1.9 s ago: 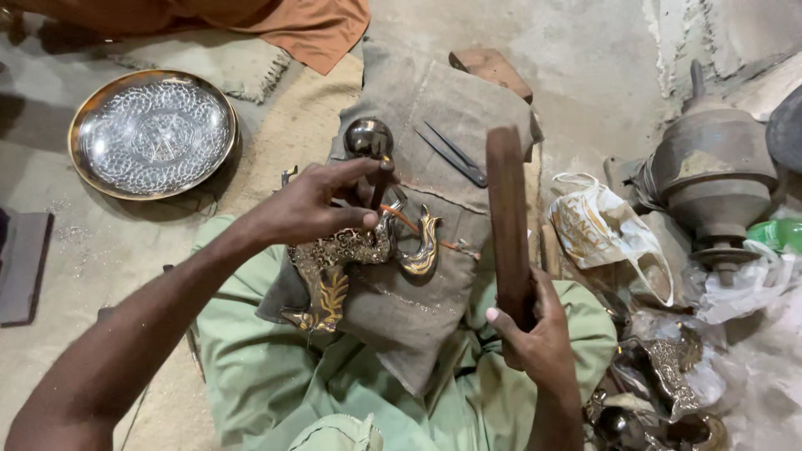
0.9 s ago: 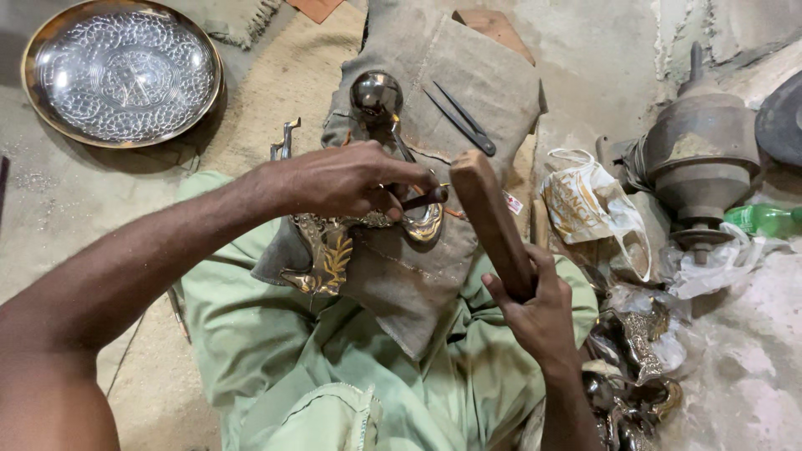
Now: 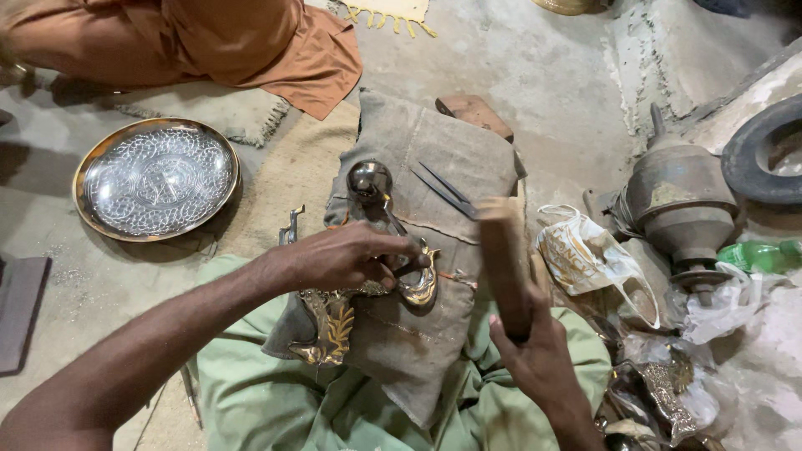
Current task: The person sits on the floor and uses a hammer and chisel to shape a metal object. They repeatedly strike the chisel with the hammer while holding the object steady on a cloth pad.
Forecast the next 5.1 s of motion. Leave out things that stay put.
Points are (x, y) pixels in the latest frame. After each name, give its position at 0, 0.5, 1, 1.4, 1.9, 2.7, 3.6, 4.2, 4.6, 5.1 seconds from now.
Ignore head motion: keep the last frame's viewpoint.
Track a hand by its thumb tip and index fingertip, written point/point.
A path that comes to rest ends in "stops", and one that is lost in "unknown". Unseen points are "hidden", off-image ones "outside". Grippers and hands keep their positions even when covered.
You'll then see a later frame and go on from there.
wooden mallet stick: (505, 269) (506, 271) (473, 277) (534, 268) (491, 270) (508, 261) (530, 251) (538, 230) (572, 225) (547, 225)
small dark chisel: (409, 267) (405, 261) (399, 262) (401, 258) (401, 258) (404, 256) (408, 253) stops
left hand: (387, 280)/(415, 259) (387, 279)/(420, 249) (388, 278)/(400, 256) (386, 277)/(419, 248) (383, 277)/(412, 249) (391, 277)/(424, 249) (394, 278)/(426, 242) (394, 276)/(415, 244) (395, 275)/(426, 236) (394, 273)/(423, 236)
right hand: (496, 324)/(523, 286) (498, 316)/(524, 275) (518, 324)/(521, 278) (506, 313)/(537, 284) (518, 320)/(528, 273) (518, 309)/(534, 266) (537, 286)/(552, 256) (540, 289)/(544, 258) (541, 273)/(567, 243) (543, 267)/(560, 242)

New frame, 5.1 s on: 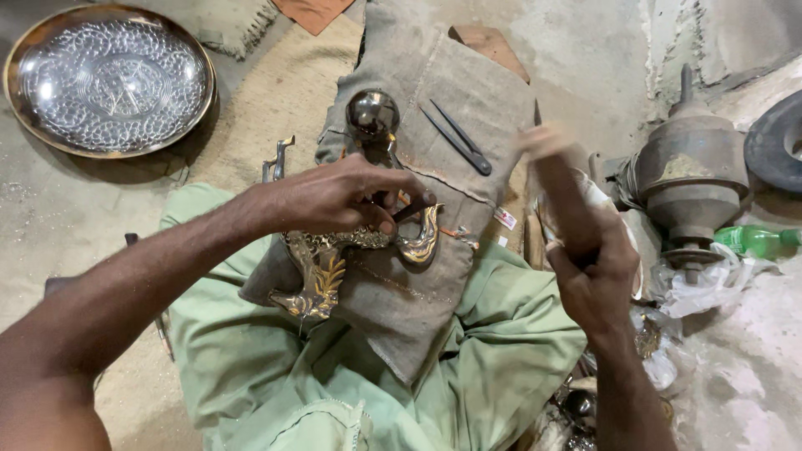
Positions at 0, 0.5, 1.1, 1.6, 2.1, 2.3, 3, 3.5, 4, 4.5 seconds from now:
wooden mallet stick: (563, 197) (543, 200) (512, 202) (487, 215) (497, 209) (550, 186) (497, 231) (524, 203) (500, 211) (516, 227)
small dark chisel: (411, 209) (407, 206) (411, 202) (406, 203) (403, 202) (403, 198) (395, 179) (417, 193) (419, 193) (402, 212)
left hand: (393, 235)/(430, 197) (391, 230)/(423, 194) (397, 230)/(435, 190) (394, 228)/(428, 184) (387, 226)/(417, 191) (390, 228)/(420, 188) (386, 204)/(403, 172) (396, 219)/(432, 182) (398, 218)/(437, 188) (386, 235)/(423, 204)
right hand: (550, 241)/(574, 216) (557, 239)/(577, 211) (514, 263)/(541, 223) (539, 271)/(538, 226) (543, 272)/(539, 225) (531, 248)/(557, 218) (549, 273)/(558, 233) (516, 259)/(544, 236) (528, 260)/(535, 240) (496, 279)/(527, 256)

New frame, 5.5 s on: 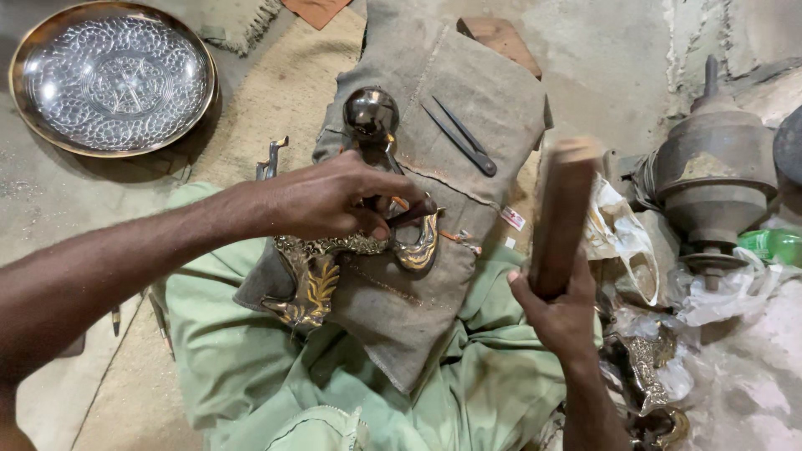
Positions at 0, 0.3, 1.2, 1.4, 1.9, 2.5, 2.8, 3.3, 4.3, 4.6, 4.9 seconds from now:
wooden mallet stick: (561, 219) (538, 227) (545, 242) (546, 244) (495, 261) (479, 275) (513, 268) (488, 264) (497, 255) (534, 273) (487, 264)
small dark chisel: (410, 215) (411, 215) (414, 218) (414, 219) (416, 223) (414, 229) (434, 193) (441, 227) stops
left hand: (389, 240)/(429, 205) (391, 238)/(433, 201) (392, 240)/(434, 211) (387, 240)/(427, 213) (392, 238)/(432, 224) (389, 241)/(425, 230) (416, 220)/(455, 182) (406, 232)/(447, 219) (407, 228)/(453, 218) (413, 229)/(453, 223) (412, 227)/(446, 223)
right hand: (512, 277)/(536, 252) (504, 282)/(532, 262) (496, 291)/(526, 266) (492, 293)/(520, 280) (487, 308)/(518, 278) (479, 313)/(511, 288) (477, 320)/(513, 286) (472, 312)/(497, 287) (479, 299)/(503, 283) (478, 297)/(490, 293) (473, 308)/(494, 290)

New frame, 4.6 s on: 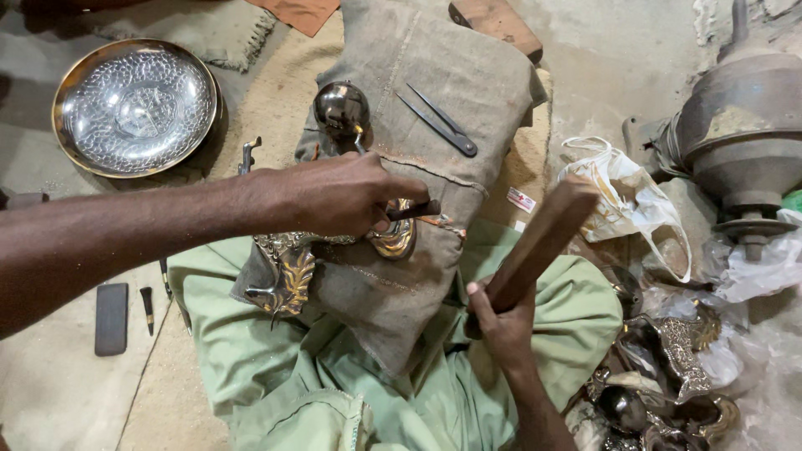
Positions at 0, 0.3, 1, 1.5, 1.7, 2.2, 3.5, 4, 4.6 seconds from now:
wooden mallet stick: (534, 254) (484, 248) (489, 252) (473, 259) (475, 261) (504, 257) (485, 244) (494, 253) (540, 258)
small dark chisel: (414, 210) (414, 212) (415, 214) (412, 216) (410, 217) (407, 182) (403, 211) (402, 214) (398, 217)
left hand: (382, 215)/(424, 205) (383, 213)/(419, 207) (383, 218)/(431, 210) (386, 229)/(423, 215) (382, 228)/(417, 217) (389, 211)/(428, 177) (375, 230)/(407, 211) (372, 234)/(409, 214) (368, 235)/(403, 217)
right hand: (476, 283)/(489, 279) (471, 294)/(492, 275) (467, 295)/(493, 282) (464, 301)/(494, 279) (467, 302)/(497, 280) (478, 302)/(514, 276) (485, 287)/(509, 258) (483, 295)/(510, 270) (481, 301)/(505, 289)

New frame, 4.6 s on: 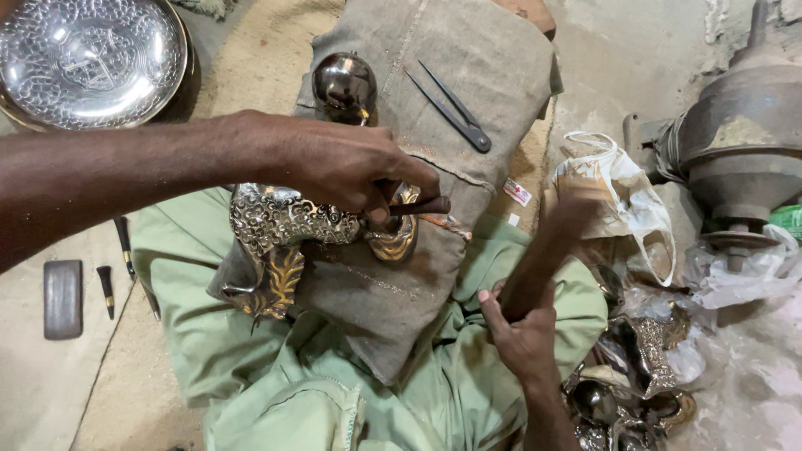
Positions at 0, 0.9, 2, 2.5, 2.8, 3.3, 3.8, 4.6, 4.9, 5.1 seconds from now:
wooden mallet stick: (548, 254) (505, 264) (503, 238) (507, 240) (559, 255) (545, 248) (511, 249) (506, 249) (530, 223) (520, 222)
small dark chisel: (419, 207) (412, 216) (418, 195) (416, 198) (415, 198) (414, 198) (411, 199) (412, 174) (416, 197) (417, 196)
left hand: (386, 224)/(422, 207) (383, 230)/(431, 221) (383, 218)/(419, 196) (383, 220)/(433, 185) (382, 222)/(411, 197) (380, 218)/(403, 194) (380, 224)/(409, 195) (379, 205)/(432, 170) (384, 221)/(437, 194) (379, 216)/(420, 194)
right hand: (484, 293)/(508, 282) (487, 304)/(528, 275) (476, 287)/(506, 263) (480, 288)/(510, 268) (496, 287)/(522, 276) (485, 294)/(511, 286) (489, 298)/(524, 271) (488, 293)/(541, 252) (481, 277)/(521, 249) (477, 275)/(517, 244)

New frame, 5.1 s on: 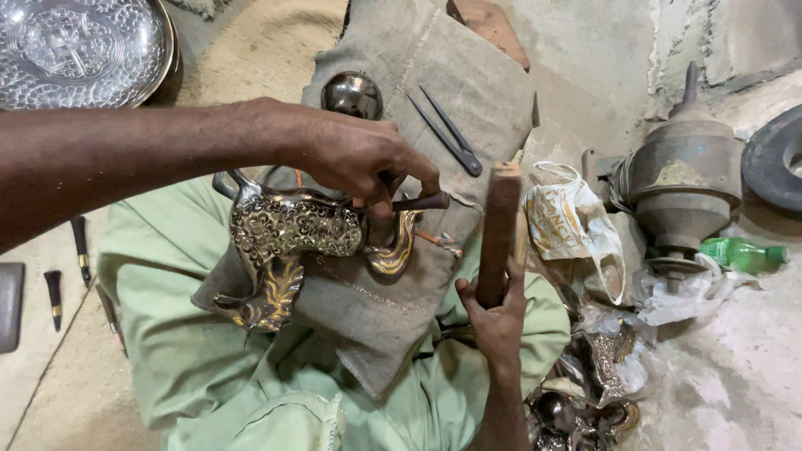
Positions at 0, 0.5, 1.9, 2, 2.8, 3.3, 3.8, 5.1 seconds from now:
wooden mallet stick: (499, 236) (484, 236) (471, 241) (489, 238) (506, 234) (541, 231) (546, 227) (497, 208)
small dark chisel: (420, 203) (418, 198) (414, 195) (414, 193) (413, 193) (414, 194) (416, 194) (379, 181)
left hand: (383, 220)/(421, 202) (386, 218)/(425, 199) (382, 218)/(419, 196) (379, 212)/(420, 185) (381, 213)/(417, 192) (382, 211)/(418, 189) (380, 208)/(418, 189) (364, 215)/(402, 168)
right hand: (459, 283)/(495, 256) (463, 284)/(494, 254) (458, 291)/(483, 264) (464, 285)/(490, 266) (464, 281)/(489, 260) (470, 277)/(493, 264) (473, 275)/(495, 265) (484, 267)/(514, 238)

